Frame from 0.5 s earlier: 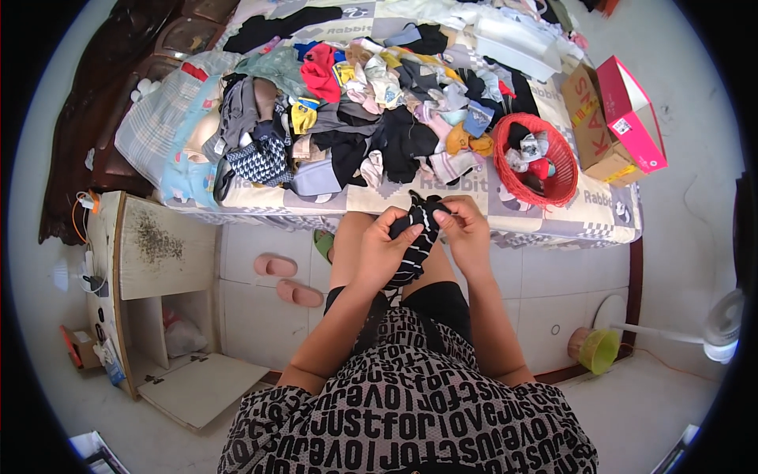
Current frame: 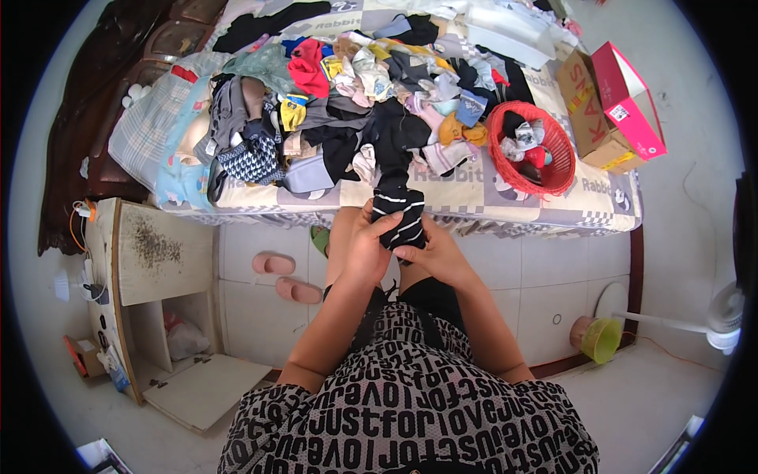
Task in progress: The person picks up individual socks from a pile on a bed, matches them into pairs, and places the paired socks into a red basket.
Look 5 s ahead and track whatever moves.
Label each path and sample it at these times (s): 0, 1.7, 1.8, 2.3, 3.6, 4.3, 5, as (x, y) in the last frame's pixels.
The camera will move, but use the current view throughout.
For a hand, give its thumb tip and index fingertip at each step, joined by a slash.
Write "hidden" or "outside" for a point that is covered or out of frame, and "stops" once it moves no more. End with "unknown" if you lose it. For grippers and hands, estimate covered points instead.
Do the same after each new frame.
black socks with white stripes: (399, 216) (383, 229) (381, 225) (393, 220) (401, 218) (428, 224) (415, 218)
left hand: (395, 215)/(394, 198) (365, 206)/(386, 205) (375, 207)/(388, 206) (398, 221)/(404, 214) (405, 230)/(407, 214) (415, 240)/(416, 221) (399, 220)/(404, 213)
right hand: (403, 250)/(404, 223) (415, 256)/(405, 225) (418, 267)/(402, 223) (417, 251)/(414, 244) (422, 254)/(422, 229) (435, 234)/(443, 210) (428, 242)/(428, 225)

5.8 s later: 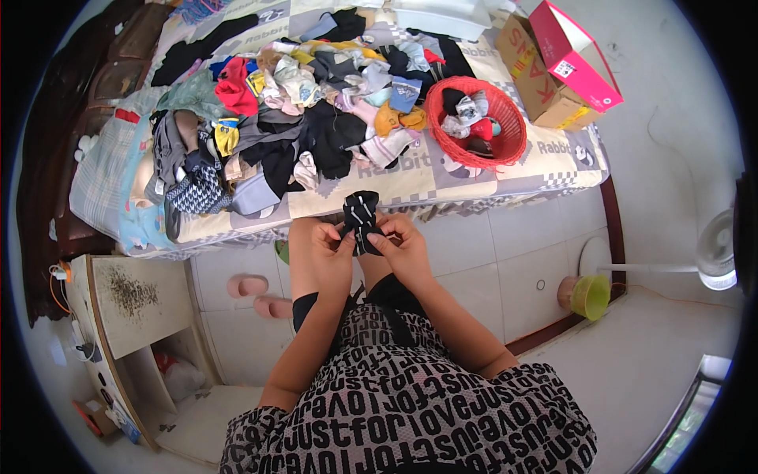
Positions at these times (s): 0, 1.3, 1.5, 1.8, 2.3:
black socks with white stripes: (361, 222) (391, 241) (393, 257) (378, 255) (395, 236)
left hand: (351, 235)/(339, 235) (367, 245)/(372, 238) (389, 262)/(399, 245) (372, 245)/(390, 239) (381, 244)/(382, 230)
right hand: (372, 238)/(378, 237) (410, 212)/(397, 215) (399, 213)/(395, 224) (383, 217)/(376, 223) (397, 233)/(392, 223)

